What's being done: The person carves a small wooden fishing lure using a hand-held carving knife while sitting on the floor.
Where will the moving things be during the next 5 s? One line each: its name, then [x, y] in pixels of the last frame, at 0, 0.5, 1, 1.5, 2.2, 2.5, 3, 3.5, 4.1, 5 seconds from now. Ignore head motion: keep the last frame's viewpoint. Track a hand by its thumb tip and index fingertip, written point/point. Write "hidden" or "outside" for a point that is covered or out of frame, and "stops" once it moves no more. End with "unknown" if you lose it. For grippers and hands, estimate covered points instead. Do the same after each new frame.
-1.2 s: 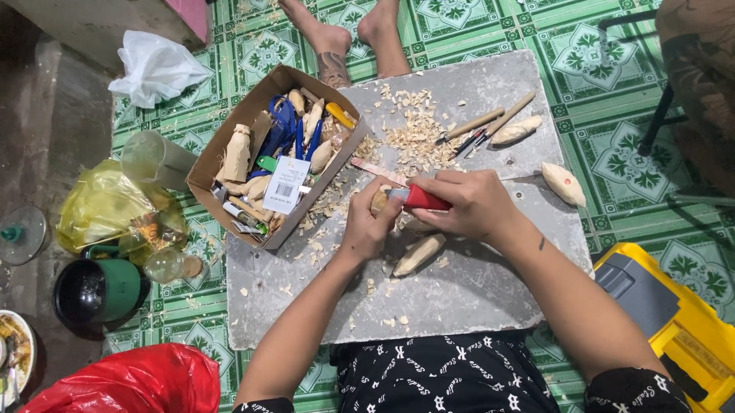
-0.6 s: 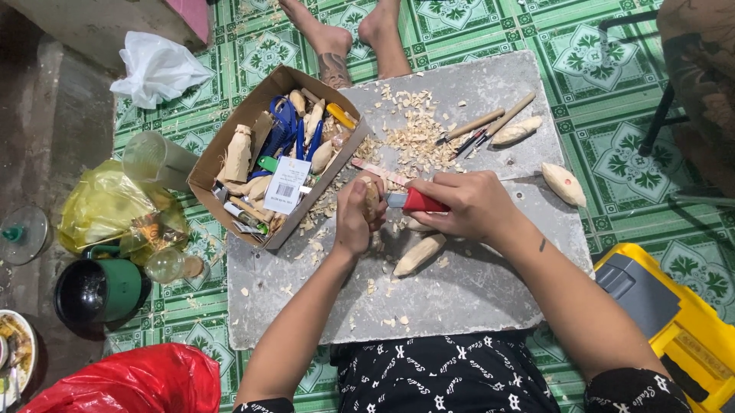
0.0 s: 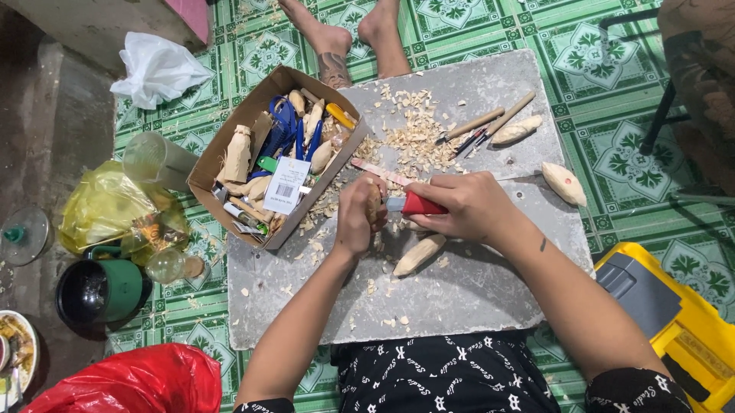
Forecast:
left hand: [365, 181]/[379, 197] [404, 207]/[396, 205] [419, 223]/[402, 221] [412, 211]/[393, 209] [422, 227]/[400, 219] [420, 221]/[397, 219] [418, 213]/[391, 214] [419, 205]/[399, 205] [419, 216]/[394, 215] [422, 208]/[401, 208]

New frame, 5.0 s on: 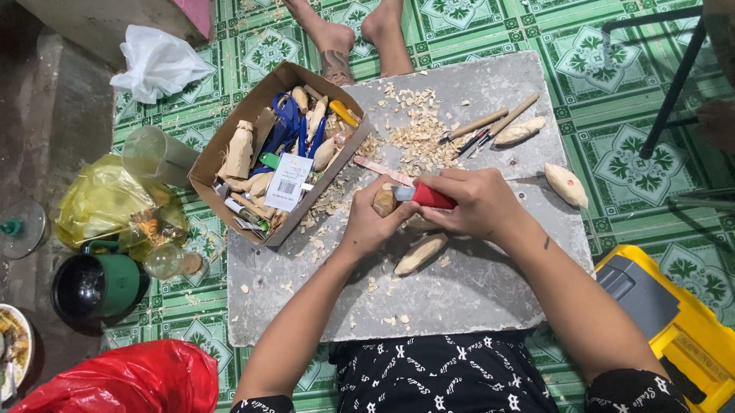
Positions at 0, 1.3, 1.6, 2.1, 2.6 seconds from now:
left hand: [425, 207]/[404, 206] [416, 202]/[393, 212] [424, 202]/[403, 207] [425, 215]/[409, 207] [420, 222]/[401, 226]
right hand: [420, 207]/[421, 186] [422, 205]/[422, 182] [423, 207]/[420, 184] [420, 217]/[417, 194] [414, 227]/[417, 200]

